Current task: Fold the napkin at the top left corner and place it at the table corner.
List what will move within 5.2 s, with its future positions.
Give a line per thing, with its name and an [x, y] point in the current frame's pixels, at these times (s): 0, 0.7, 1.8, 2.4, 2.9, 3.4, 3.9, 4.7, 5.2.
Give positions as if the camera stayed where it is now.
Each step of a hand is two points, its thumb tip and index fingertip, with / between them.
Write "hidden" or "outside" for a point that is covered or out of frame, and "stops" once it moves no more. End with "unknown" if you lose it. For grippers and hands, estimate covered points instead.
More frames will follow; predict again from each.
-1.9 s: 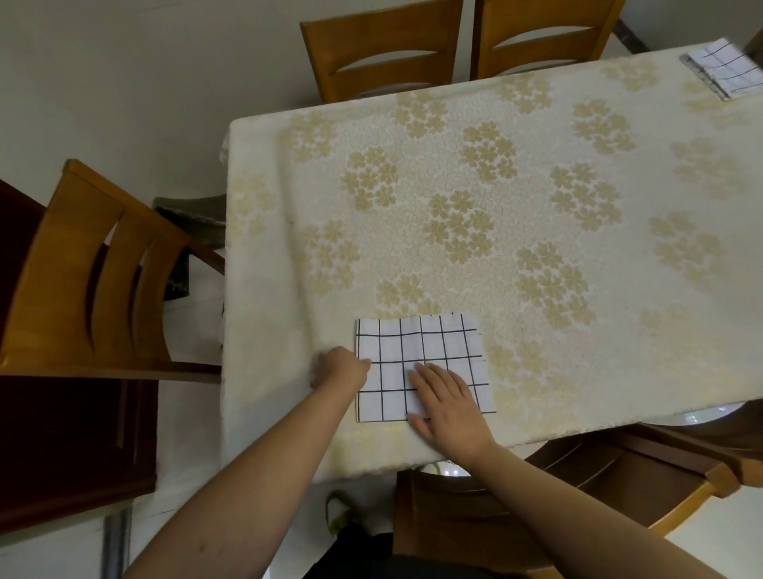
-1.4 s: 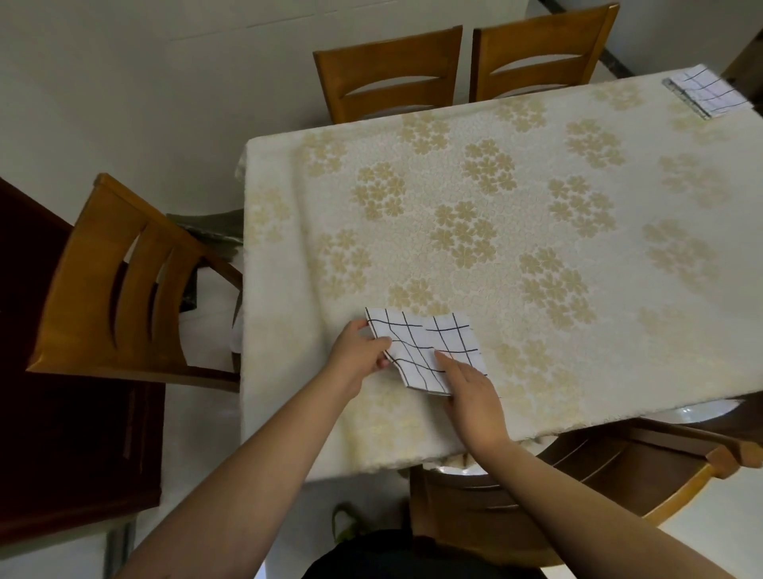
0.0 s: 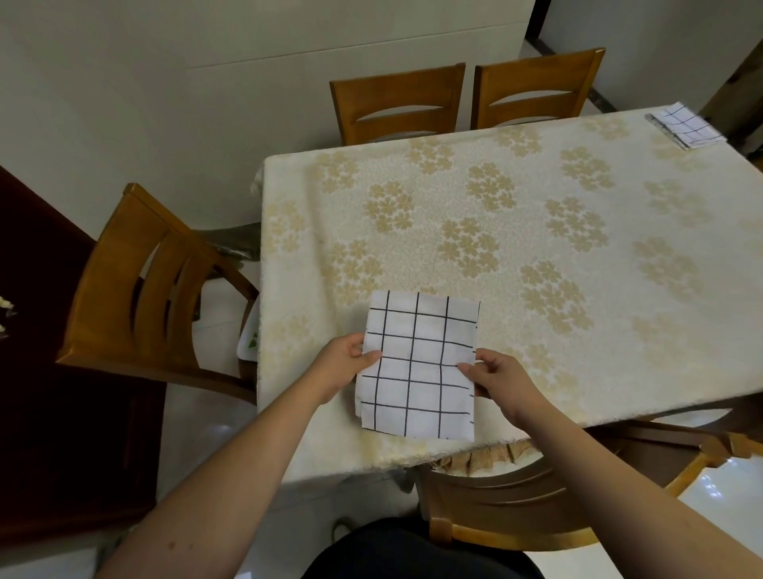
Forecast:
white napkin with black grid pattern: [418, 365] [418, 383] [421, 384] [422, 383] [419, 387] [421, 386] [447, 374] [444, 402] [517, 447]
left hand: [379, 353]/[384, 339] [379, 359]/[380, 342] [409, 398]/[405, 369] [372, 372]/[368, 356] [360, 369]/[366, 366] [358, 368]/[364, 364] [394, 347]/[414, 360] [394, 362]/[408, 372] [472, 405]/[481, 393]
right hand: [459, 366]/[469, 376] [458, 368]/[461, 351] [433, 396]/[438, 368] [466, 379]/[470, 360] [453, 377]/[461, 373] [459, 369]/[455, 370] [479, 352]/[470, 349] [497, 399]/[494, 398] [598, 470]/[580, 460]

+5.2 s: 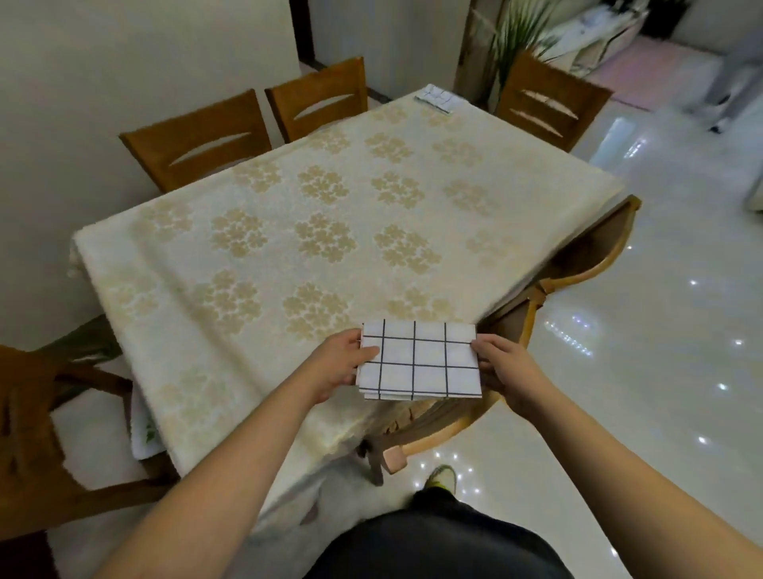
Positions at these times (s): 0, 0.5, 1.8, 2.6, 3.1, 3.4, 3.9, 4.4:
white napkin with black grid pattern: [420, 359] [554, 372] [741, 293] [749, 224] [748, 180] [724, 152] [700, 115] [686, 89]
left hand: [375, 348]/[379, 337] [510, 338]/[513, 337] [708, 263]/[696, 273] [716, 202]/[715, 208] [719, 162]/[717, 169] [699, 134]/[695, 142] [676, 107]/[677, 109] [667, 83]/[664, 89]
right hand: [473, 341]/[462, 342] [613, 382]/[603, 374] outside outside outside [757, 157]/[754, 156] [725, 117]/[728, 114] [707, 87]/[702, 90]

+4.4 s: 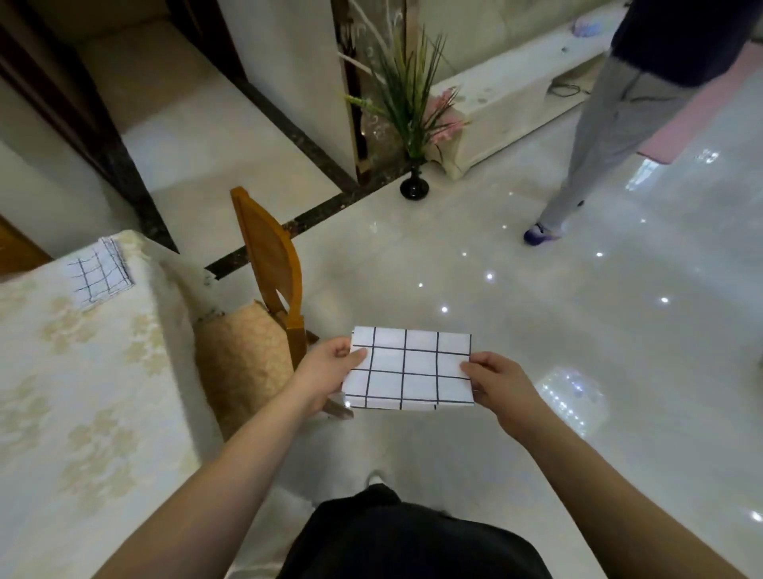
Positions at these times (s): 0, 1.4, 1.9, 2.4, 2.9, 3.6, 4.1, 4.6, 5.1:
white napkin with black grid pattern: [409, 369] [327, 160] [260, 148] [201, 163] [159, 181] [107, 241] [96, 276] stops
left hand: [367, 350]/[368, 357] [295, 153]/[297, 156] [229, 148]/[230, 150] [176, 174]/[176, 174] [148, 192]/[146, 199] [103, 257]/[105, 257] [88, 293]/[90, 301] [89, 288]/[79, 306] [97, 279]/[76, 294]
right hand: [462, 366]/[458, 366] [353, 142]/[351, 145] [278, 127]/[276, 129] [209, 140]/[208, 142] [152, 159]/[148, 161] [94, 217]/[92, 224] [81, 256]/[79, 257] [79, 255]/[78, 258] [80, 273]/[73, 290]

